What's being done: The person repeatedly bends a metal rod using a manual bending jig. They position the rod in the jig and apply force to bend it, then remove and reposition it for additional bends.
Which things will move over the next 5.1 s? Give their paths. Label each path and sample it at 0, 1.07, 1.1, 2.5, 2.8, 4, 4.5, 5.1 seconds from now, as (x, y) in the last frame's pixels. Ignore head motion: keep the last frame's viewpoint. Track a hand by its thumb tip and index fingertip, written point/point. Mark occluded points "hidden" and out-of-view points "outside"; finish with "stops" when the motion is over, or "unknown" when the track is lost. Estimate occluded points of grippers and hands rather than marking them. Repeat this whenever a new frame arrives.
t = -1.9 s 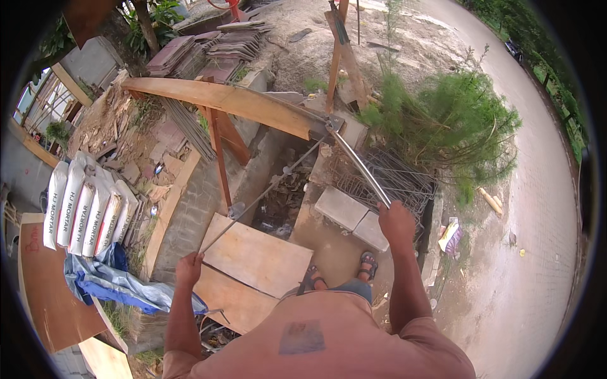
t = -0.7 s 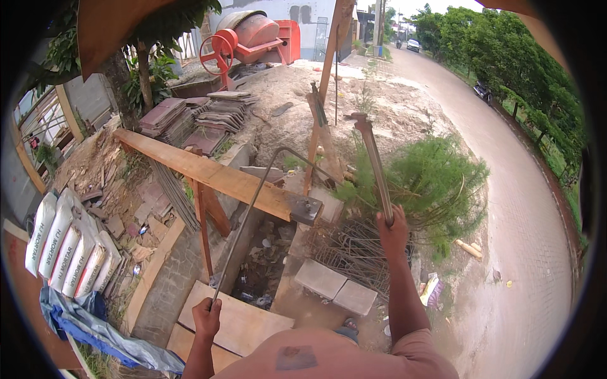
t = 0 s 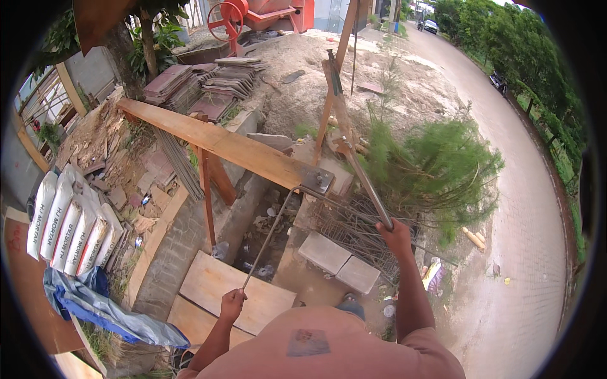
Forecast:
steel rebar rod: (289, 197) (289, 189) (290, 188) (291, 171) stops
chrome rebar bending lever: (367, 187) (348, 183) (348, 182) (347, 184) (348, 184) (379, 216) (378, 188) (373, 184)
left hand: (241, 289)/(246, 299) (228, 262)/(223, 275) (227, 260)/(221, 273) (244, 215)/(238, 228) (245, 215)/(239, 228) (243, 218)/(236, 230) stops
right hand: (377, 225)/(384, 225) (364, 217)/(370, 215) (364, 217)/(370, 215) (357, 214)/(368, 216) (358, 215)/(369, 217) (408, 206)/(411, 206) (398, 170)/(398, 168) (387, 162)/(391, 160)

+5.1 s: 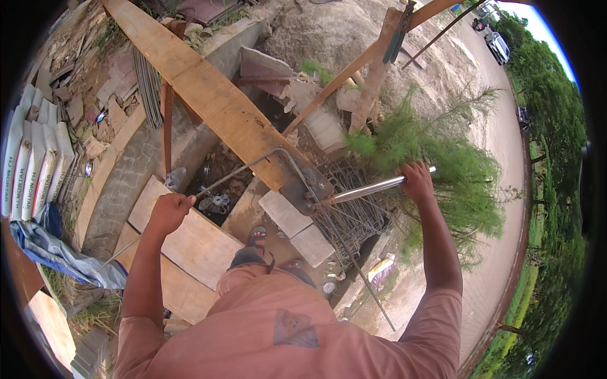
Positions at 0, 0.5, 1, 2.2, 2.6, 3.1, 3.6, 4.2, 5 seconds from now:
steel rebar rod: (280, 150) (279, 144) (288, 155) (288, 159) (292, 157) (294, 148) (287, 153) (291, 141) (292, 143)
chrome rebar bending lever: (372, 189) (364, 167) (356, 153) (344, 226) (344, 228) (331, 238) (349, 240) (348, 235) (339, 239)
left hand: (194, 198)/(183, 211) (227, 208)/(217, 199) (373, 296)/(377, 303) (206, 293)/(198, 297) (206, 295)/(199, 299) (177, 258)/(170, 259) (143, 231)/(142, 228) (151, 222)/(149, 228) (359, 261)/(362, 267)
right hand: (401, 173)/(406, 174) (402, 165)/(405, 163) (395, 154)/(396, 151) (364, 255)/(371, 254) (362, 262)/(370, 262) (344, 281)/(352, 287) (355, 285)/(362, 291) (359, 278)/(368, 284) (349, 287)/(356, 292)

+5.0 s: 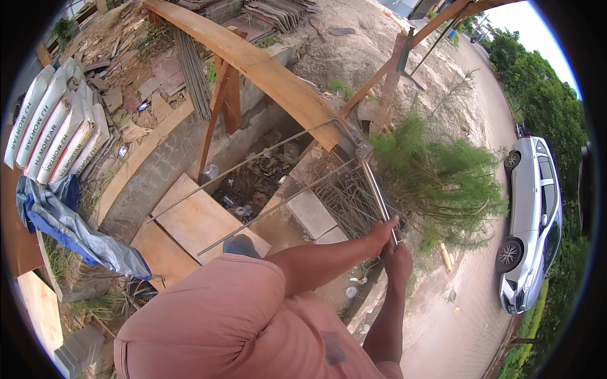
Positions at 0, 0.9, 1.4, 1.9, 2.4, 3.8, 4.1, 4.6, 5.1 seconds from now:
steel rebar rod: (340, 123) (313, 118) (367, 100) (485, 54) (443, 49) (310, 99) (297, 91) (287, 76) (283, 75)
chrome rebar bending lever: (377, 199) (356, 197) (375, 181) (436, 215) (437, 262) (421, 192) (409, 186) (391, 168) (387, 157)
left hand: (395, 216)/(396, 228) (249, 141)/(240, 152) (324, 134)/(312, 142) (447, 158)/(444, 179) (426, 67)/(420, 43) (274, 101)/(256, 104) (264, 98)/(246, 97) (251, 82)/(241, 81) (271, 77)/(256, 65)
right hand: (390, 241)/(395, 250) (360, 232)/(362, 239) (367, 227)/(368, 224) (394, 240)/(392, 240) (404, 258)/(398, 261) (411, 234)/(408, 226) (402, 227)/(398, 219) (383, 204)/(379, 197) (379, 188)/(371, 188)

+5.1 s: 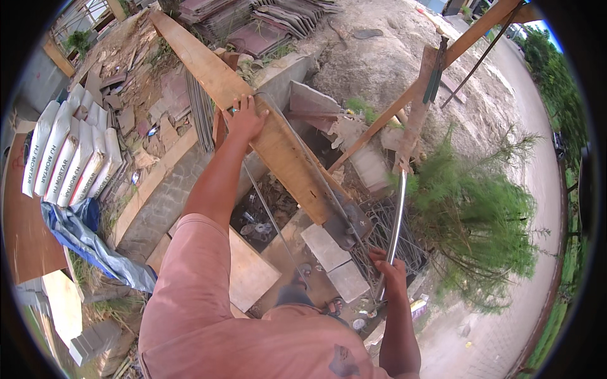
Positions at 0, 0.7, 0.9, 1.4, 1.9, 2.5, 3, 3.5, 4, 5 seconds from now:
steel rebar rod: (275, 112) (291, 130) (287, 130) hidden hidden hidden (290, 129) (307, 125) (307, 127) (306, 132)
chrome rebar bending lever: (397, 223) (411, 251) (407, 266) (410, 255) (407, 232) (406, 227) (407, 221) (394, 270) (366, 286) (314, 234)
right hand: (378, 264)/(373, 258) (395, 299)/(396, 293) (416, 305)/(424, 310) (451, 260)/(454, 259) (451, 211)/(450, 208) (452, 207)/(453, 206) (456, 218)/(456, 216) (416, 314)/(418, 317) (363, 341)/(365, 349) (323, 279)/(329, 284)

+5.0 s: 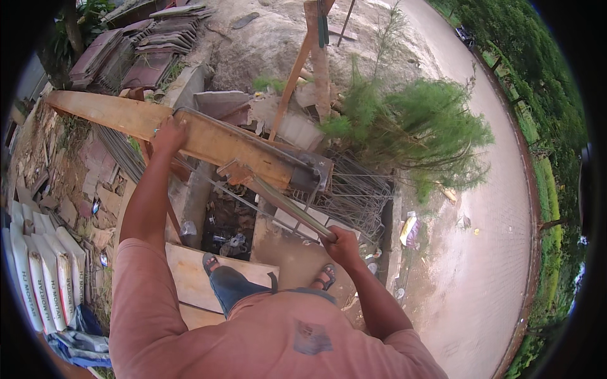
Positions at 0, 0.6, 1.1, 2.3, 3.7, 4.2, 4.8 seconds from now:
steel rebar rod: (228, 126) (228, 133) (245, 107) (235, 146) hidden hidden (240, 159)
chrome rebar bending lever: (285, 204) (275, 214) (379, 113) (359, 142) (390, 177) (370, 162) (365, 154)
left hand: (177, 124)/(165, 118) (156, 154)/(159, 137) (137, 88)/(132, 87) (184, 135)/(171, 122) unknown
right hand: (318, 236)/(326, 237) (308, 245)/(314, 241) (380, 166)/(381, 161) (346, 191)/(349, 199) (405, 172)/(412, 175) (378, 139)/(389, 138) (370, 132)/(379, 129)

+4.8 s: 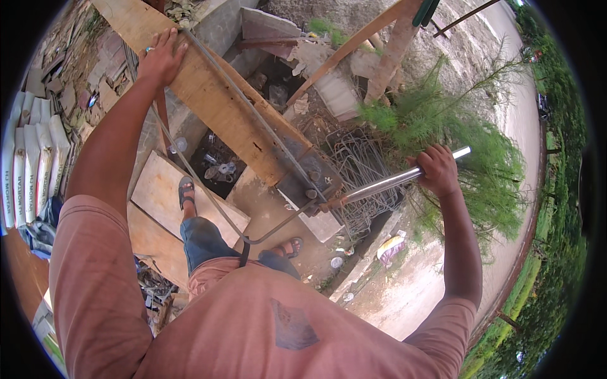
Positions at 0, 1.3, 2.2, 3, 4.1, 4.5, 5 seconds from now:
steel rebar rod: (249, 106) (267, 79) (271, 72) (291, 79) (228, 207) stops
chrome rebar bending lever: (391, 181) (395, 170) (339, 243) (378, 238) (344, 232) (345, 236) (367, 216)
left hand: (183, 47)/(172, 29) (192, 33)/(175, 19) (210, 36)/(198, 14) (203, 108)/(182, 108) (203, 150)/(188, 163) (202, 148)/(193, 157) (212, 153)/(199, 162)
right hand: (412, 160)/(424, 165) (434, 173)/(437, 175) (333, 292)/(340, 301) (357, 274)/(359, 282) (347, 276)/(354, 279) (351, 278)/(360, 277) (396, 248)/(413, 248)

